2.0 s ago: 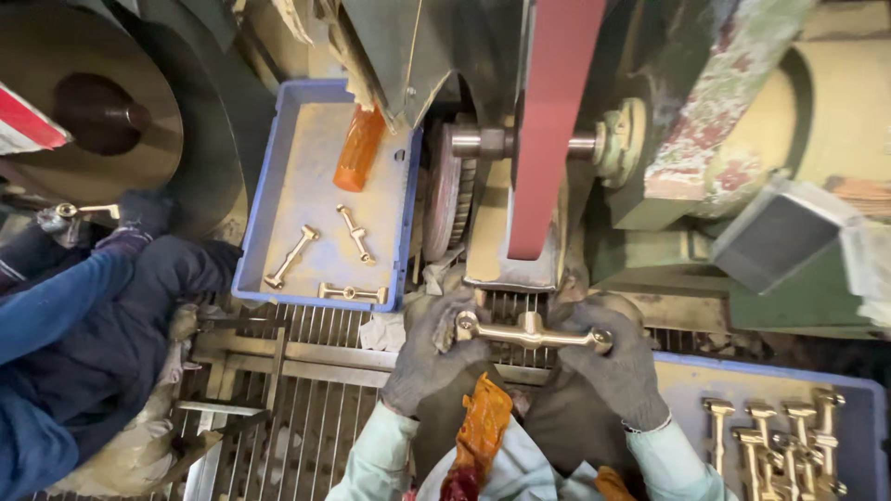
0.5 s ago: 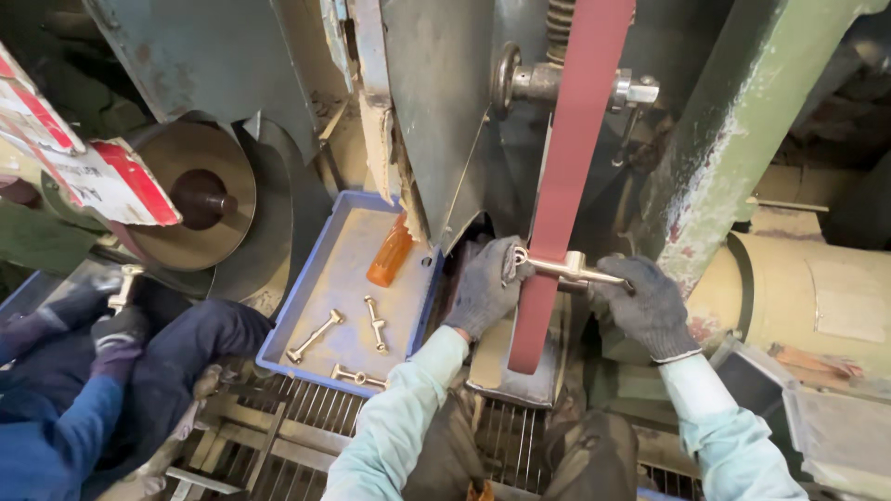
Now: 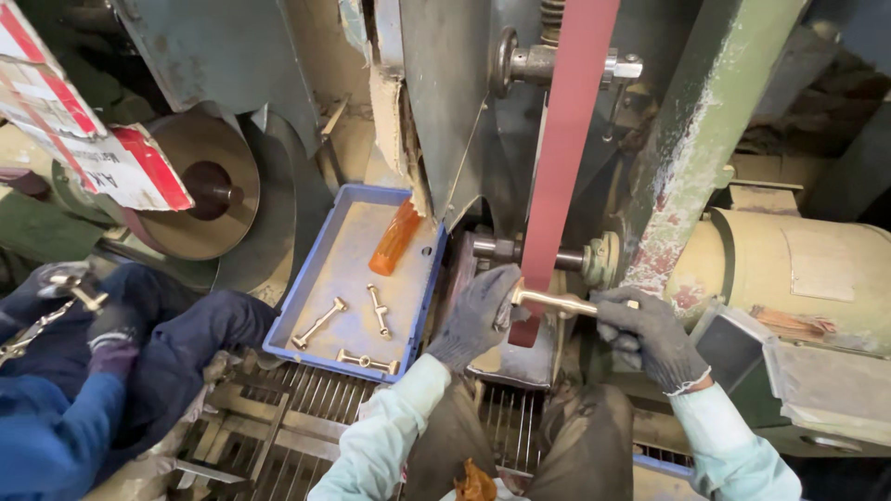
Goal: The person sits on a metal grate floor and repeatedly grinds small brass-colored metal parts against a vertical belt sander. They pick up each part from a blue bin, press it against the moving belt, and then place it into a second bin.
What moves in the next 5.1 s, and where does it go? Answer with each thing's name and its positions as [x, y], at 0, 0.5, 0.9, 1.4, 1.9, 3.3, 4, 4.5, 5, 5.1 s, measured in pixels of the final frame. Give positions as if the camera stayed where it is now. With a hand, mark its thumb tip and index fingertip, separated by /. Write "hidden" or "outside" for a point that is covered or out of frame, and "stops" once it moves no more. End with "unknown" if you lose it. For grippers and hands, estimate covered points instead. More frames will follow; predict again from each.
brass T-shaped fitting: [568, 303] [580, 236] [571, 242] [572, 252] [554, 393] [571, 280] [576, 241] [568, 245] [518, 352] [461, 379]
left hand: [528, 313]/[515, 269] [523, 242]/[515, 209] [519, 234]/[511, 202] [527, 223]/[516, 237] [522, 379]/[528, 345] [518, 270]/[511, 270] [526, 244]/[516, 207] [527, 227]/[513, 226] [494, 331]/[493, 318] [456, 347]/[451, 332]
right hand: [604, 308]/[596, 304] [603, 245]/[627, 221] [592, 249]/[611, 230] [601, 245]/[605, 240] [562, 404]/[542, 391] [599, 282]/[602, 281] [596, 249]/[616, 224] [590, 243]/[607, 225] [578, 367]/[579, 356] [586, 420]/[595, 397]

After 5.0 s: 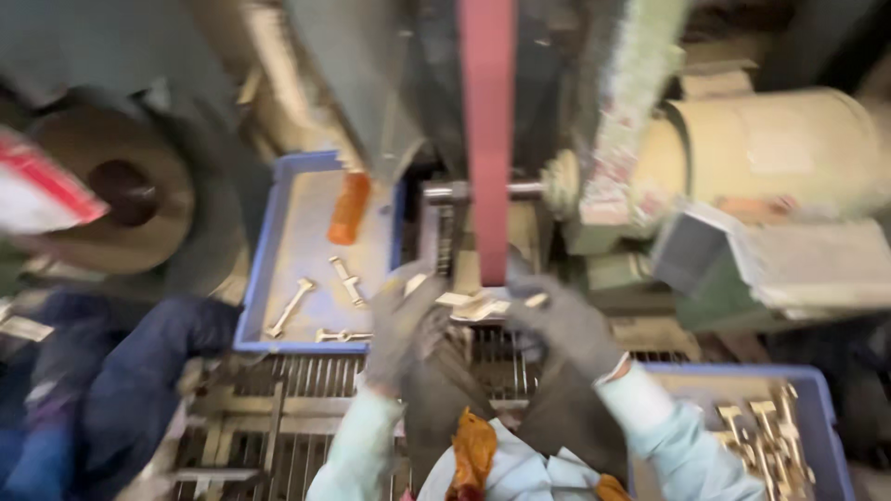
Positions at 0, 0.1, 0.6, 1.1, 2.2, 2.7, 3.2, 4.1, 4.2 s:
brass T-shaped fitting: [476, 303] [430, 342] [331, 358] [319, 326] stops
brass T-shaped fitting: hidden [712, 459] [711, 465] [701, 447] [491, 314] [484, 309] [489, 306] [488, 295] [479, 309]
left hand: [433, 289]/[433, 276] [404, 314]/[398, 300] [347, 332]/[336, 333] [377, 371]/[386, 371] [455, 318]/[461, 310] [456, 307]/[468, 312] [457, 307]/[469, 313] [449, 308]/[454, 305] [450, 328]/[442, 305]
right hand: [525, 305]/[527, 294] [546, 353]/[552, 330] outside/[723, 494] [709, 466]/[690, 464] [525, 328]/[539, 308] [522, 314]/[524, 313] [529, 311]/[537, 313] [515, 312]/[527, 303] [513, 333]/[528, 297]

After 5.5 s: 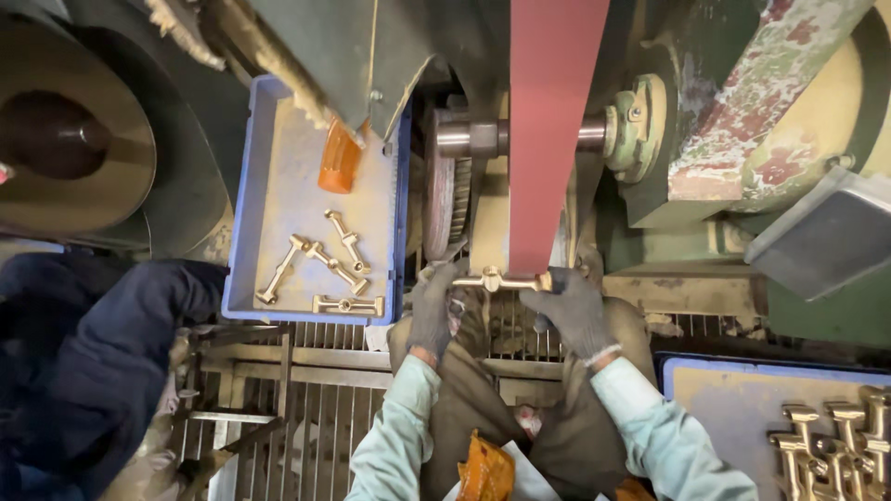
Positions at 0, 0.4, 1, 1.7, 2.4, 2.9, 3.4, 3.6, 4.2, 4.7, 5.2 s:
brass T-shaped fitting: [491, 281] [494, 283] [524, 325] [553, 288] [549, 293] [554, 282] [544, 296] [543, 294] [502, 283] [496, 282] [498, 296]
left hand: [453, 265]/[453, 263] [452, 272]/[451, 262] [461, 311]/[472, 316] [488, 284]/[494, 276] [498, 275]/[509, 280] [492, 284]/[496, 262] [494, 271]/[507, 282] [473, 288]/[485, 279] [461, 277]/[457, 264] [457, 266]/[466, 265] [448, 285]/[451, 273]
right hand: [525, 295]/[528, 284] [531, 292]/[543, 256] [559, 337]/[572, 300] [576, 300]/[605, 261] [583, 281]/[583, 288] [582, 290]/[608, 260] [567, 281]/[575, 283] [566, 289]/[585, 266] [541, 292]/[554, 255] [528, 288]/[529, 279] [534, 309]/[558, 268]

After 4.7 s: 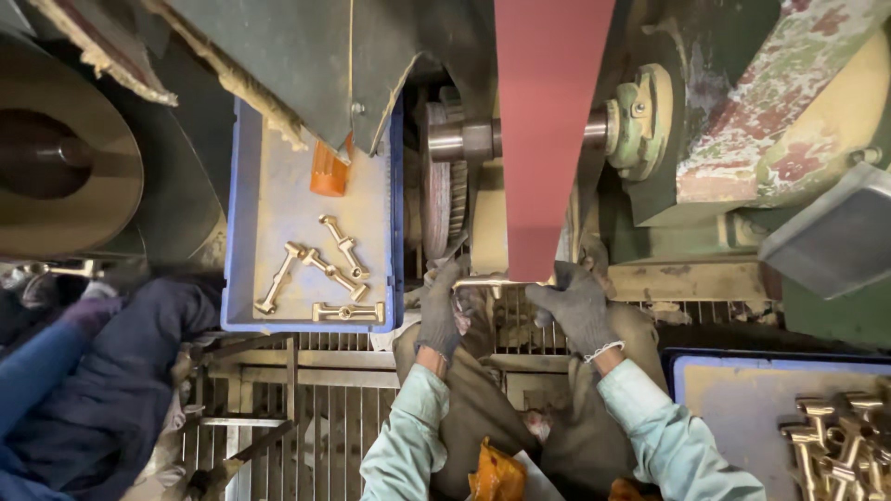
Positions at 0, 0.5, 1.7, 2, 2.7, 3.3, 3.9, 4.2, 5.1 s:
brass T-shaped fitting: [496, 281] [497, 299] [536, 399] [561, 366] [557, 283] [554, 282] [544, 279] [548, 286] [500, 290]
left hand: [455, 266]/[465, 263] [445, 289]/[449, 275] [471, 371]/[476, 344] [485, 361]/[495, 341] [494, 271]/[511, 273] [497, 273]/[509, 281] [490, 263]/[500, 270] [485, 288]/[492, 274] [459, 281]/[460, 276]
right hand: [530, 288]/[531, 278] [536, 312]/[561, 267] [537, 448]/[525, 423] [596, 389]/[609, 357] [582, 284]/[595, 267] [586, 276]/[595, 282] [572, 275]/[581, 269] [578, 289]/[597, 262] [533, 294]/[541, 275]

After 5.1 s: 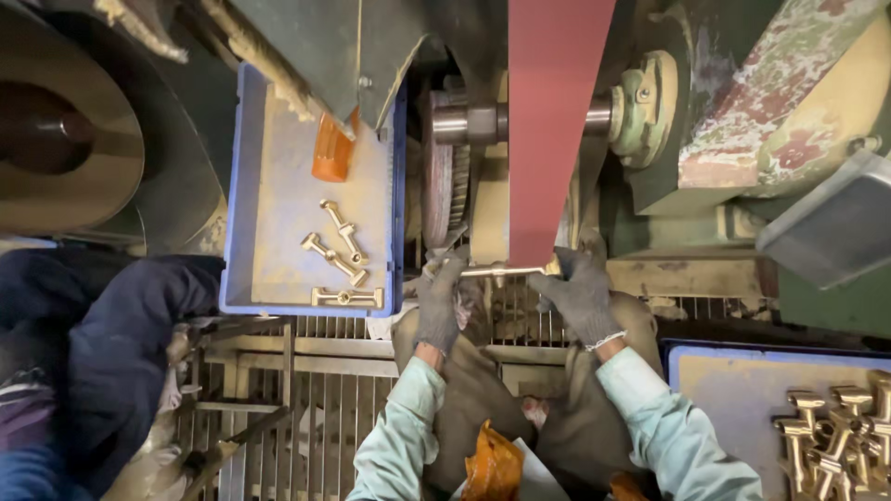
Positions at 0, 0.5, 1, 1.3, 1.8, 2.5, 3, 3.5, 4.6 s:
brass T-shaped fitting: [498, 271] [498, 273] [497, 264] [497, 270] [564, 337] [558, 271] [562, 277] [560, 271] [503, 270]
left hand: [457, 262]/[459, 257] [454, 258]/[458, 254] [453, 256]/[454, 246] [455, 253]/[457, 252] [477, 340]/[453, 307] [497, 261]/[510, 264] [499, 261]/[508, 269] [493, 259]/[502, 245] [460, 270]/[455, 256]
right hand: [531, 276]/[539, 257] [537, 292]/[541, 279] [534, 278]/[551, 247] [536, 282]/[543, 280] [603, 328]/[605, 320] [587, 273]/[602, 256] [584, 262]/[588, 271] [579, 275]/[610, 246] [542, 280]/[557, 237]

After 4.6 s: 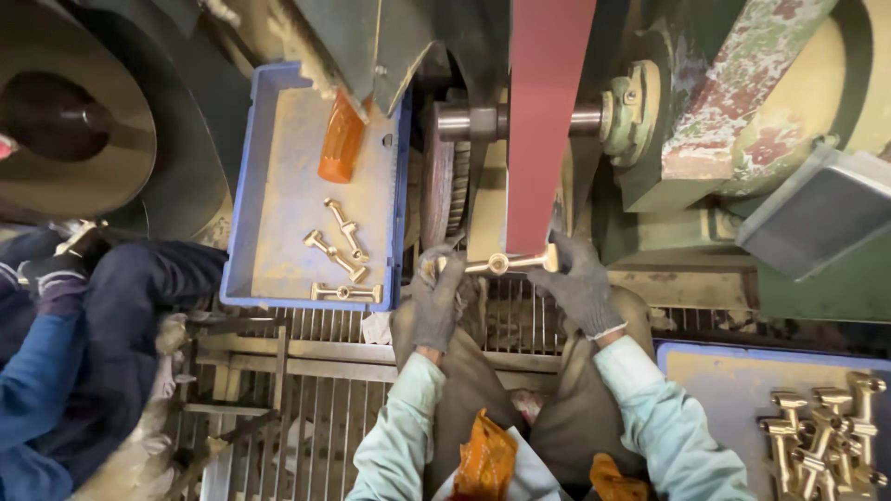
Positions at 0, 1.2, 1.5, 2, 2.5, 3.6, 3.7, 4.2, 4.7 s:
brass T-shaped fitting: [497, 263] [491, 262] [496, 271] [564, 325] [592, 114] [584, 199] [587, 179] [575, 66] [579, 98]
left hand: [457, 261]/[453, 250] [450, 251]/[451, 248] [455, 255]/[460, 254] [503, 344]/[486, 300] [490, 143]/[450, 92] [513, 222]/[490, 178] [502, 200]/[481, 162] [496, 88]/[468, 30] [507, 59]/[486, 82]
right hand: [534, 273]/[546, 235] [525, 278]/[536, 256] [531, 286]/[537, 262] [604, 332]/[626, 297] [664, 96]/[714, 72] [637, 208]/[629, 175] [628, 210]/[666, 134] [615, 80]/[634, 36] [626, 88]/[641, 61]

